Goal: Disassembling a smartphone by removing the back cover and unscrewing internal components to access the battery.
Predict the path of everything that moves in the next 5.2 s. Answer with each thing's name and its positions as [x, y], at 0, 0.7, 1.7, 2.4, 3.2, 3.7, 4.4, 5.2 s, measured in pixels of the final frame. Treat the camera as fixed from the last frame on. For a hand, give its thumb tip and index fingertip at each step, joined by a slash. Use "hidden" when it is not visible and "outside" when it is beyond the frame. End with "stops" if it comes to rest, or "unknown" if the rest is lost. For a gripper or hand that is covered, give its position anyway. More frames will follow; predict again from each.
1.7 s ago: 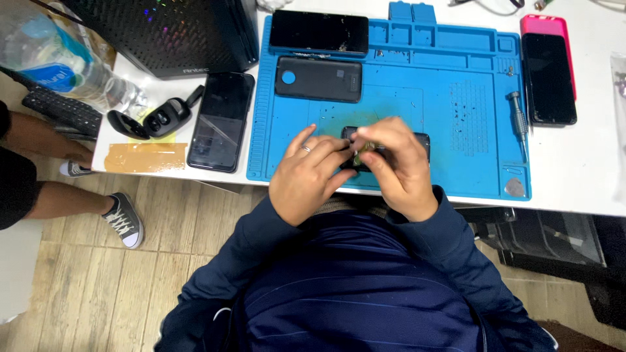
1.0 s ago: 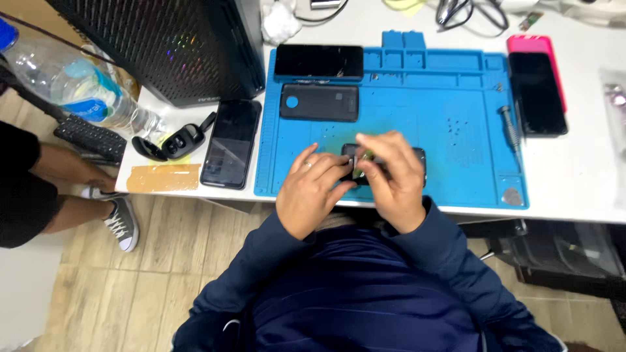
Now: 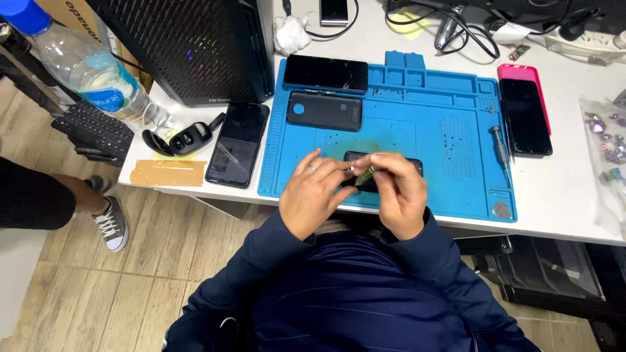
green precision screwdriver: [365, 176] [372, 162] [415, 158] [419, 157] [451, 163] [376, 156] [353, 159] [398, 152]
left hand: [354, 189]/[350, 177] [353, 189]/[352, 175] [348, 163]/[347, 161] [337, 115]/[333, 121] [352, 193]/[362, 154] [353, 197]/[357, 157] [353, 198]/[342, 170] [359, 195]/[363, 160]
right hand: [374, 170]/[369, 159] [371, 168]/[384, 127] [415, 161]/[455, 129] [422, 157]/[459, 129] [452, 161]/[496, 140] [368, 166]/[385, 129] [350, 171]/[349, 140] [394, 162]/[410, 130]

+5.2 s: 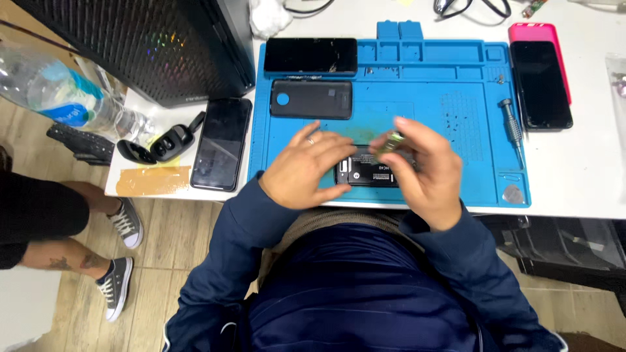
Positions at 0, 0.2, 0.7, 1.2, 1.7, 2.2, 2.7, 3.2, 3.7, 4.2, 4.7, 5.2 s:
green precision screwdriver: [388, 145] [447, 155] [462, 160] [452, 163] [452, 162] [447, 145] [455, 144] [459, 145] [455, 146] [469, 144] [473, 146] [467, 144]
black phone battery with white text: [372, 170] [372, 170] [372, 170] [372, 170] [372, 170] [381, 167] [373, 139] [335, 93] [327, 98] stops
left hand: [352, 190]/[355, 151] [351, 185]/[358, 151] [350, 182]/[365, 154] [348, 168]/[373, 141] [364, 178]/[364, 172] [371, 177]/[373, 168] [362, 146]/[370, 136] [317, 94]/[324, 86] [305, 110]/[314, 101] [350, 183]/[355, 137] [358, 193]/[362, 140] [382, 201]/[388, 162]
right hand: [385, 156]/[400, 118] [439, 160]/[477, 127] [453, 166]/[495, 137] [445, 169]/[484, 141] [443, 166]/[479, 138] [445, 147]/[467, 116] [453, 147]/[479, 115] [454, 148]/[484, 117] [452, 147]/[481, 116] [472, 142]/[500, 122] [483, 144]/[520, 118] [474, 142]/[509, 116]

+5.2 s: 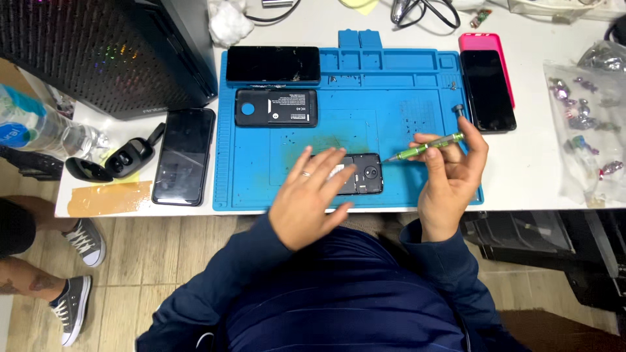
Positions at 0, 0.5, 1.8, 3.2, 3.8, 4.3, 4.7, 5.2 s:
green precision screwdriver: [426, 148] [423, 148] [368, 128] [371, 128] [367, 131] [372, 129] [372, 130] [376, 126]
right hand: [432, 146]/[461, 121] [428, 145]/[459, 122] [375, 131]/[376, 106] [363, 132]/[373, 108] [369, 135]/[370, 112] [377, 128]/[373, 105] [370, 133]/[371, 108] [374, 126]/[379, 95]

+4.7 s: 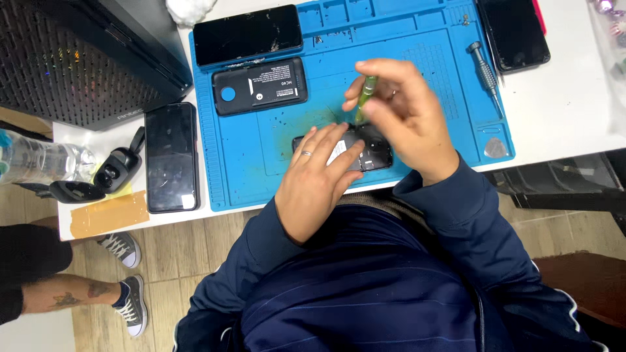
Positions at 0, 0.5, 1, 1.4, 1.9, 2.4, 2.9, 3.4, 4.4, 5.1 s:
green precision screwdriver: [365, 99] [371, 91] [367, 100] [373, 93] [378, 93] [375, 93] [372, 96] [376, 93] [375, 109] [406, 84]
left hand: [363, 173]/[360, 146] [362, 174]/[361, 145] [363, 173]/[360, 146] [361, 174]/[360, 145] [362, 174]/[361, 146] [363, 174]/[362, 145] [362, 174]/[360, 146] [362, 174]/[361, 145] [333, 154]/[333, 156] [267, 124]/[272, 107]
right hand: [364, 101]/[359, 72] [367, 92]/[368, 53] [369, 104]/[362, 65] [360, 110]/[370, 55] [370, 97]/[392, 42] [369, 98]/[384, 44] [373, 102]/[378, 49] [366, 105]/[382, 44] [360, 121]/[390, 53] [389, 94]/[459, 28]

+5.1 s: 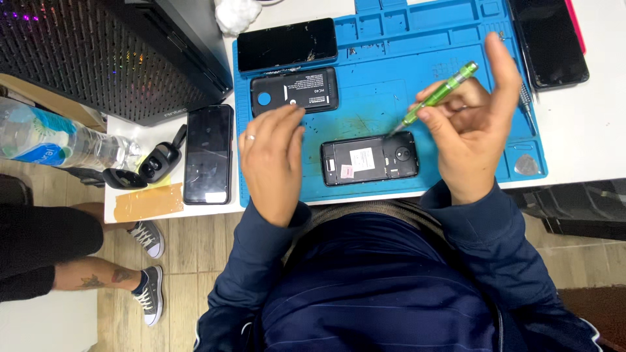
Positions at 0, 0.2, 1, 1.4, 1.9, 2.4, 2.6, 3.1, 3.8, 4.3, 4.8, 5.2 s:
green precision screwdriver: [435, 97] [449, 95] [451, 95] [446, 96] [440, 102] [440, 102] [440, 103] [437, 103] [433, 105] stops
left hand: [298, 128]/[304, 113] [379, 172]/[373, 145] [394, 182]/[389, 150] stops
right hand: [418, 105]/[492, 44] [431, 103]/[483, 58] [443, 98]/[482, 57] [438, 99]/[477, 61] [437, 106]/[460, 67] [435, 106]/[461, 67] [434, 107]/[459, 68] [437, 102]/[458, 65] [422, 107]/[444, 78] [430, 105]/[441, 78] [436, 106]/[439, 75] [426, 110]/[434, 71]

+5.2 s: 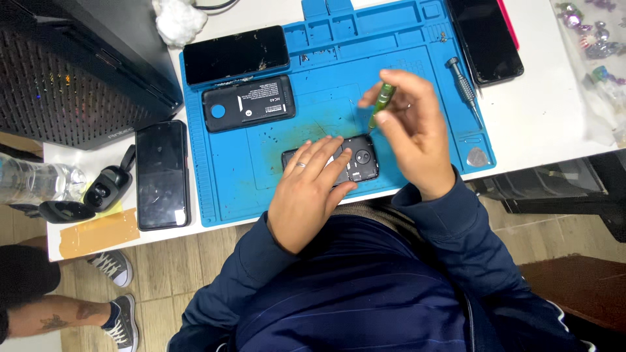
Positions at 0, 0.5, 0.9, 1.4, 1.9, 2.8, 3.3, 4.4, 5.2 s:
green precision screwdriver: [380, 106] [380, 107] [384, 107] [380, 109] [382, 106] [395, 101] [369, 134] [409, 112] [412, 113]
left hand: [355, 184]/[350, 153] [355, 184]/[350, 153] [356, 185]/[349, 153] [355, 185]/[349, 153] [354, 185]/[349, 152] [354, 185]/[349, 153] [334, 169]/[330, 148] [316, 169]/[317, 150] [278, 155]/[267, 118]
right hand: [378, 113]/[381, 74] [381, 108]/[380, 74] [381, 111]/[391, 69] [379, 111]/[379, 71] [381, 111]/[389, 67] [393, 105]/[420, 57] [362, 144]/[391, 95] [399, 121]/[446, 79] [401, 120]/[446, 79]

